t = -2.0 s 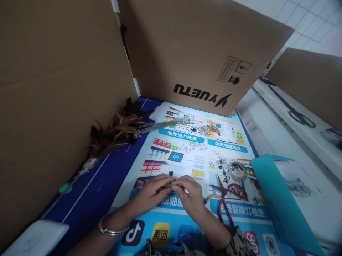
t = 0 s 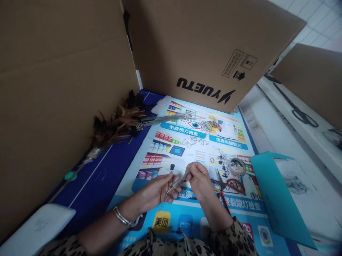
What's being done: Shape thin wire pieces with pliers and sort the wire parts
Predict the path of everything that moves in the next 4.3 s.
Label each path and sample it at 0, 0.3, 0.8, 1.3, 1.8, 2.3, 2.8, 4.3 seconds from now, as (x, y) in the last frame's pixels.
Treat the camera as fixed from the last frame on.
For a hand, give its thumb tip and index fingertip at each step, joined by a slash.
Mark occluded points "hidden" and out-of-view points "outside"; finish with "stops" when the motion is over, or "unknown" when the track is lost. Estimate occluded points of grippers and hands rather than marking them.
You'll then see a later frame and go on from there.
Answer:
bundle of short thin metal wires: (180, 180) (180, 177) (184, 173) (194, 164) (184, 172) (184, 173) (184, 174) (187, 171)
left hand: (173, 173)/(182, 181) (173, 172)/(182, 180) (175, 178)/(178, 183) (174, 177)/(176, 182) (176, 170)/(176, 175) (164, 154)/(166, 153) (173, 171)/(176, 169) (164, 168)/(169, 157)
right hand: (191, 167)/(189, 169) (191, 167)/(189, 169) (197, 162)/(195, 164) (204, 159)/(202, 160) (192, 163)/(190, 166) (191, 164)/(189, 166) (193, 164)/(191, 167) (195, 161)/(193, 165)

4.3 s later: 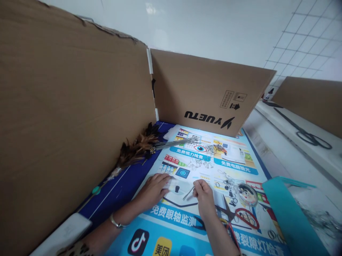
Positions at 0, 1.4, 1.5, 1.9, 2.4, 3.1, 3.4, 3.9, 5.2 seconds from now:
left hand: (168, 189)/(173, 178) (181, 195)/(188, 185) (182, 196)/(188, 185) (186, 198)/(188, 196) (185, 196)/(186, 197) (184, 195)/(185, 199) (184, 197)/(189, 192) (181, 189)/(186, 187) (188, 199)/(186, 205)
right hand: (197, 182)/(195, 186) (188, 190)/(185, 191) (188, 191)/(185, 191) (185, 193)/(183, 192) (186, 193)/(185, 193) (185, 194)/(183, 192) (188, 192)/(185, 190) (190, 189)/(189, 189) (188, 191)/(190, 194)

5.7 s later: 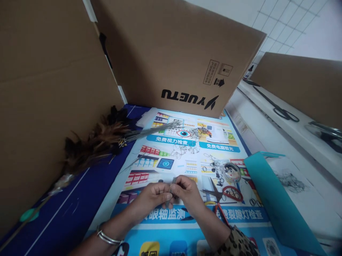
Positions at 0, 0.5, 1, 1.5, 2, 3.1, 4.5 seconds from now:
bundle of short thin metal wires: (170, 188) (173, 186) (171, 187) (172, 184) (169, 192) (174, 194) (271, 242)
red-handled scissors: (223, 193) (223, 193) (223, 193) (223, 193) (223, 193) (226, 205) outside
left hand: (173, 194)/(173, 201) (171, 195)/(171, 200) (170, 190)/(175, 183) (168, 186)/(174, 180) (171, 195)/(173, 199) (175, 199)/(177, 205) outside
right hand: (173, 186)/(177, 189) (174, 186)/(175, 188) (173, 189)/(170, 187) (175, 186)/(171, 187) (171, 192)/(169, 192) (231, 200)/(224, 190) outside/(282, 250)

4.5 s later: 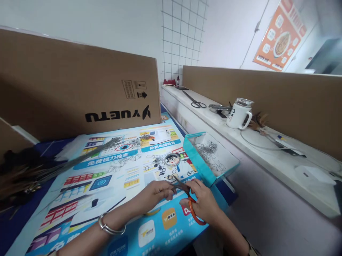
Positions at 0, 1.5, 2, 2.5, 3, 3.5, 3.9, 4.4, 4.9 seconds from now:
bundle of short thin metal wires: (174, 185) (203, 166) (207, 166) (208, 165) (209, 166) (206, 167) (166, 171) (112, 194) (105, 184)
red-handled scissors: (189, 197) (215, 186) (221, 187) (220, 187) (219, 188) (216, 190) (201, 199) (173, 196) (163, 179)
left hand: (173, 191)/(171, 200) (202, 171)/(201, 174) (210, 169)/(207, 172) (209, 168)/(207, 171) (209, 169)/(206, 172) (205, 169)/(204, 172) (166, 174)/(165, 179) (112, 199)/(113, 207) (106, 188)/(113, 187)
right hand: (182, 202)/(185, 187) (210, 179)/(210, 184) (216, 180)/(219, 188) (216, 180)/(217, 188) (215, 181)/(212, 190) (211, 181)/(207, 187) (197, 205)/(196, 194) (180, 199)/(173, 193) (168, 181)/(161, 175)

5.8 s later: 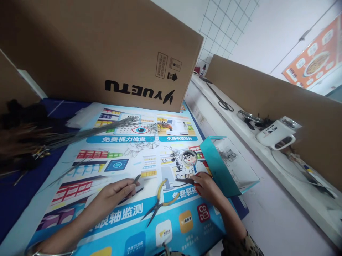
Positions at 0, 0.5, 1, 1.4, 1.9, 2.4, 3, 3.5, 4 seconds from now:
red-handled scissors: (192, 182) (192, 182) (189, 185) (189, 183) (183, 184) (174, 173) (184, 181) (187, 180) (189, 178)
right hand: (199, 186)/(192, 176) (199, 186)/(192, 176) (193, 189)/(189, 181) (192, 184)/(190, 175) (186, 186)/(183, 177) (177, 174)/(176, 168) (187, 183)/(184, 176) (190, 181)/(187, 175) (151, 183)/(147, 178)

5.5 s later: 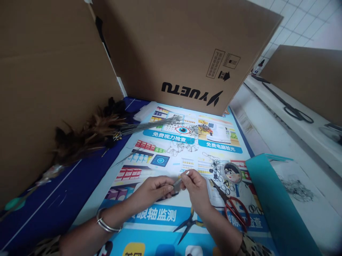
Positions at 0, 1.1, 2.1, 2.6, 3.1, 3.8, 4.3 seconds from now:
bundle of short thin metal wires: (178, 181) (176, 179) (170, 182) stops
left hand: (173, 187)/(176, 190) (173, 185)/(177, 185) (161, 182)/(167, 183) (158, 182)/(164, 184) (162, 181)/(163, 184) (157, 177)/(161, 174) (159, 181)/(163, 180)
right hand: (185, 176)/(183, 179) (180, 178)/(178, 183) (176, 186)/(175, 185) (178, 184)/(176, 184) (179, 183)/(176, 184) stops

